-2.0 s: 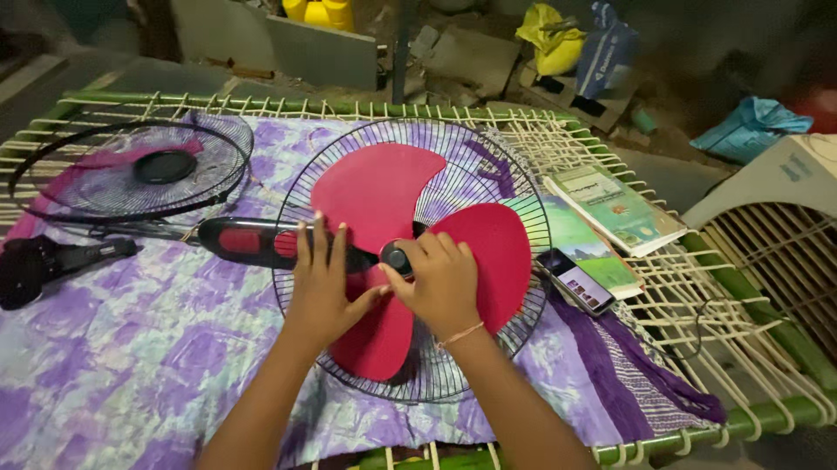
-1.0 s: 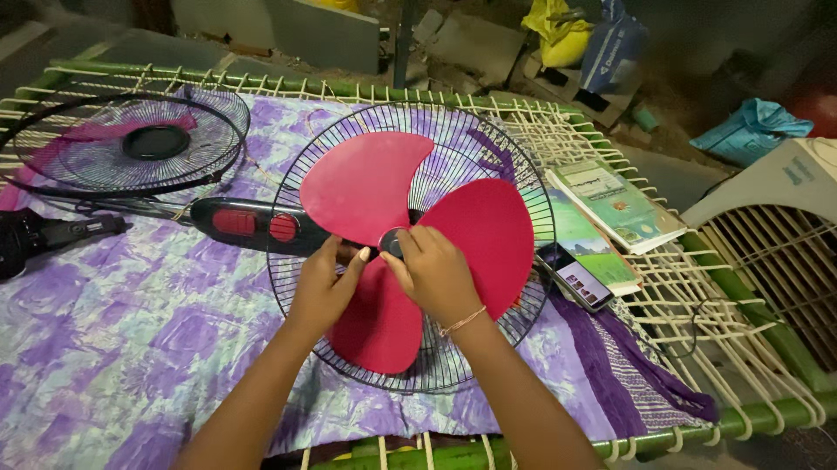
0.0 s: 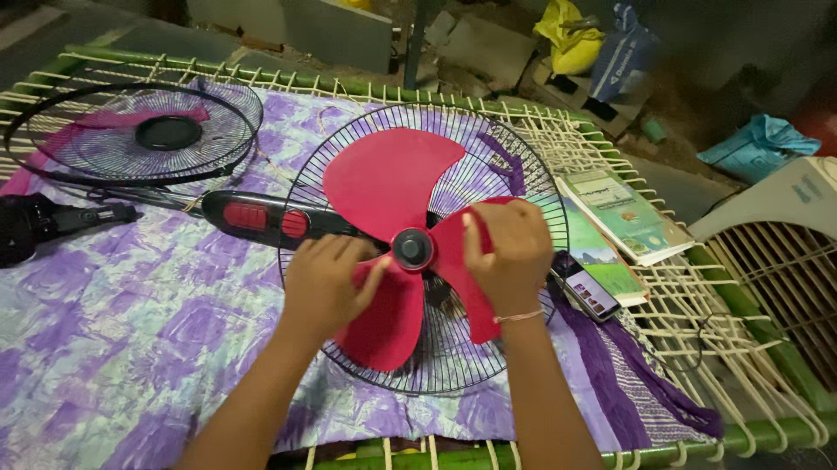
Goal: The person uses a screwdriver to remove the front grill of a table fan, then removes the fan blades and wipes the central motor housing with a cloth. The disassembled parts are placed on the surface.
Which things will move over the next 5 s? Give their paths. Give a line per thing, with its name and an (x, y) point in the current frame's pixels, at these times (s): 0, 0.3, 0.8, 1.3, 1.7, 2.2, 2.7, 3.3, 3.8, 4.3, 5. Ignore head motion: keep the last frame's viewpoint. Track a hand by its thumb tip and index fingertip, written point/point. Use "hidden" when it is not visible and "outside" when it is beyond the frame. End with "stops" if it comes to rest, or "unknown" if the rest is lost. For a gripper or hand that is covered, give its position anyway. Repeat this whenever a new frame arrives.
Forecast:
left hand: (387, 265)/(369, 258) (405, 270)/(385, 250) (381, 264)/(358, 254) (347, 254)/(335, 251) (333, 292)/(327, 268) (323, 277)/(322, 260) (318, 251)/(307, 234) (325, 220)/(321, 206) (327, 229)/(329, 216) (322, 243)/(319, 230) (342, 338)/(330, 302)
right hand: (469, 215)/(477, 207) (497, 209)/(509, 194) (487, 212)/(494, 205) (393, 264)/(407, 237) (391, 257)/(409, 239) (394, 261)/(408, 238) (398, 262)/(409, 240) (399, 261)/(413, 240) (400, 259)/(420, 249) (398, 252)/(421, 242) (399, 239)/(428, 245)

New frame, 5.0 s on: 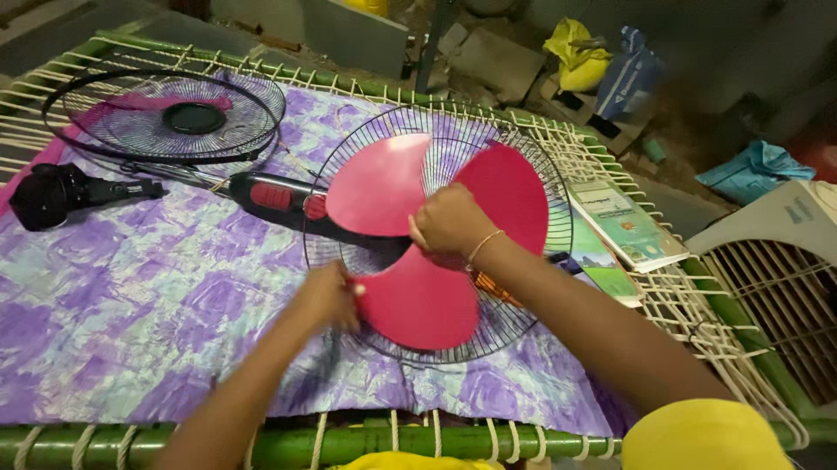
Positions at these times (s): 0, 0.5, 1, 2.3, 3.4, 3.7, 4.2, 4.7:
left hand: (357, 319)/(348, 285) (427, 304)/(423, 298) (383, 244)/(380, 227) (380, 259)/(371, 214) (393, 272)/(375, 242) (434, 359)/(439, 341) (392, 265)/(375, 214) (427, 352)/(428, 350)
right hand: (418, 227)/(444, 235) (432, 221)/(454, 239) (513, 206)/(528, 231) (425, 250)/(430, 223) stops

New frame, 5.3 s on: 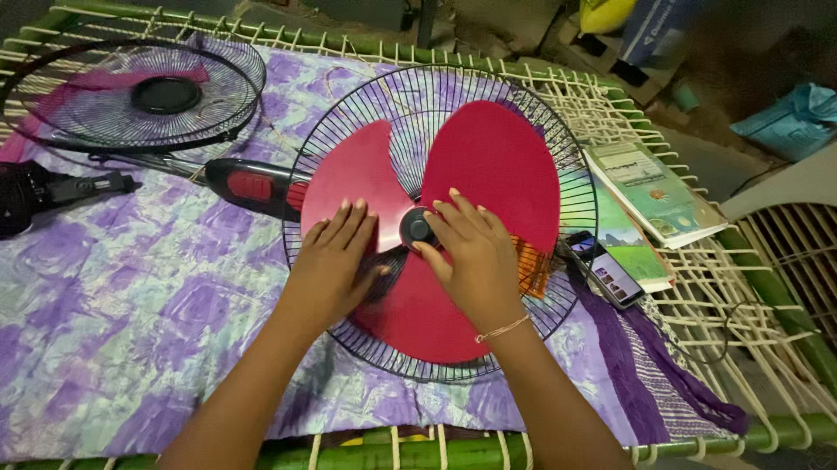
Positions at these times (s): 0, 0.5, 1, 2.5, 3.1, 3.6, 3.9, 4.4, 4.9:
left hand: (388, 271)/(373, 216) (405, 384)/(435, 384) (374, 246)/(363, 227) (437, 328)/(396, 257) (398, 272)/(395, 235) (412, 284)/(371, 225) (435, 469)/(461, 451) (388, 251)/(384, 236) (403, 263)/(381, 204)

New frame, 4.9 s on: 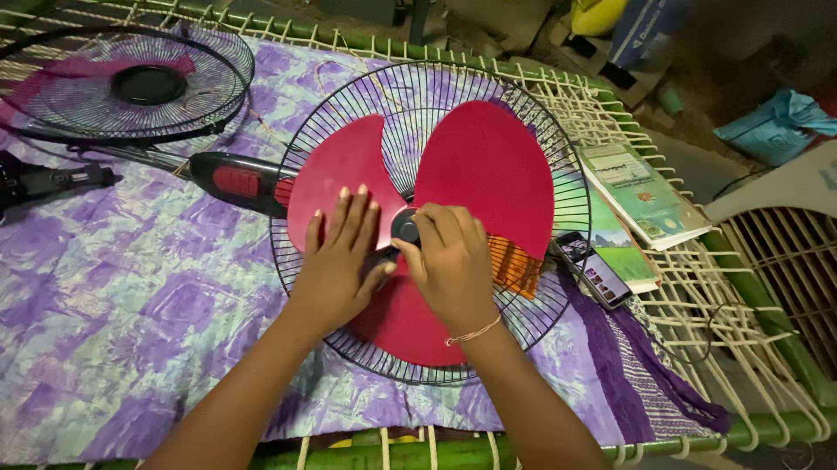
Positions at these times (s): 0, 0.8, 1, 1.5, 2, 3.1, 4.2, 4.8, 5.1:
red three-blade fan propeller: (409, 228) (409, 230) (405, 234) (415, 232) (423, 237) (413, 228) (398, 199) stops
round black blade cap: (408, 228) (410, 230) (405, 234) (522, 208) (612, 227) hidden hidden hidden hidden
black fan body with rear grille: (360, 217) (360, 217) (360, 217) (360, 217) (360, 217) (360, 217) (348, 193) stops
left hand: (393, 264)/(372, 203) (362, 358)/(347, 381) (369, 269)/(368, 293) (348, 237)/(346, 240) (377, 264)/(377, 233) (379, 264)/(374, 231) (376, 261)/(366, 234) (338, 219)/(310, 193) (312, 206)/(294, 188)
right hand: (397, 245)/(414, 218) (402, 247)/(418, 220) (393, 243)/(414, 221) (554, 198)/(527, 186) (637, 220)/(623, 216) (554, 221)/(540, 226) (517, 203)/(557, 177) (491, 212)/(539, 188) (505, 211)/(533, 194)

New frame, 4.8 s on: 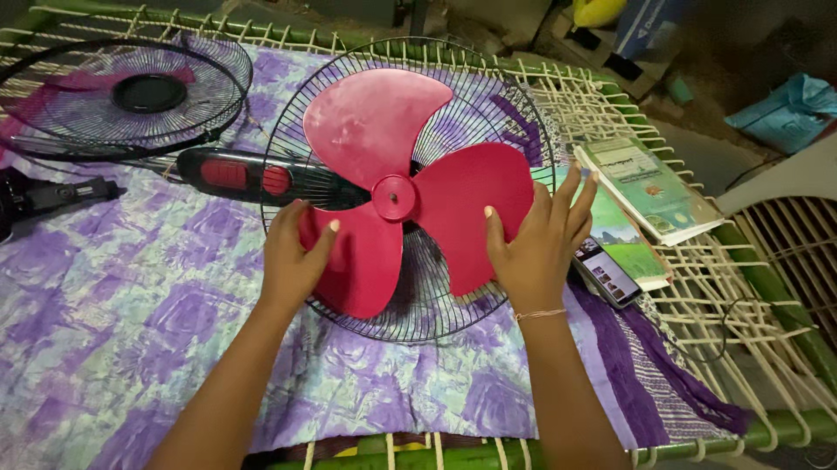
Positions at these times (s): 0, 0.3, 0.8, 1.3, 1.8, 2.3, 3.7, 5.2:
red three-blade fan propeller: (394, 198) (392, 201) (393, 200) (394, 201) (393, 201) (393, 201) (412, 197) (427, 209)
black fan body with rear grille: (344, 192) (343, 194) (343, 192) (345, 193) (342, 194) (344, 193) (357, 184) (359, 207)
left hand: (334, 224)/(305, 198) (307, 211)/(289, 194) (307, 215)/(295, 205) (370, 241)/(354, 206) (388, 231)/(370, 206) (384, 220)/(371, 208) (258, 172)/(279, 177) (102, 208)/(126, 201)
right hand: (488, 211)/(536, 184) (503, 209)/(530, 191) (505, 210)/(536, 179) (422, 228)/(419, 163) (416, 228)/(403, 177) (410, 224)/(399, 178) (559, 200)/(546, 193) (557, 198)/(549, 225)

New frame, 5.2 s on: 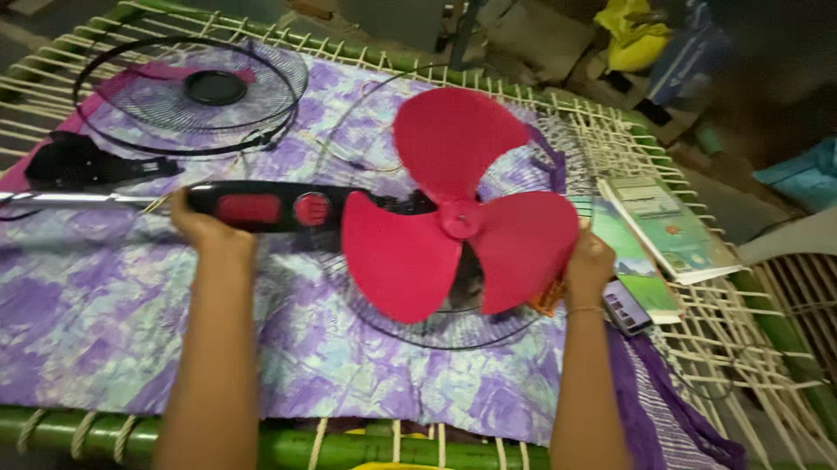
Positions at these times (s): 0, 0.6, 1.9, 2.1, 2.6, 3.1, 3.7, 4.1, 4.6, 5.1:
red three-blade fan propeller: (458, 218) (443, 215) (440, 205) (442, 208) (442, 221) (443, 221) (446, 219) (440, 214) (441, 218) (444, 224)
left hand: (170, 185)/(190, 180) (351, 194)/(347, 175) (437, 246)/(432, 213) (435, 236)/(430, 183) (437, 239)/(421, 186) (429, 216)/(432, 187) (426, 225)/(438, 194) (435, 229)/(427, 184) (427, 217)/(419, 183) (436, 213)/(415, 206)
right hand: (583, 222)/(573, 248) (569, 222)/(553, 222) (461, 217)/(492, 205) (442, 220)/(472, 211) (442, 234)/(467, 211) (439, 222)/(468, 208) (442, 224)/(467, 211) (462, 213)/(477, 216) (438, 221)/(466, 220) (439, 228)/(468, 219)

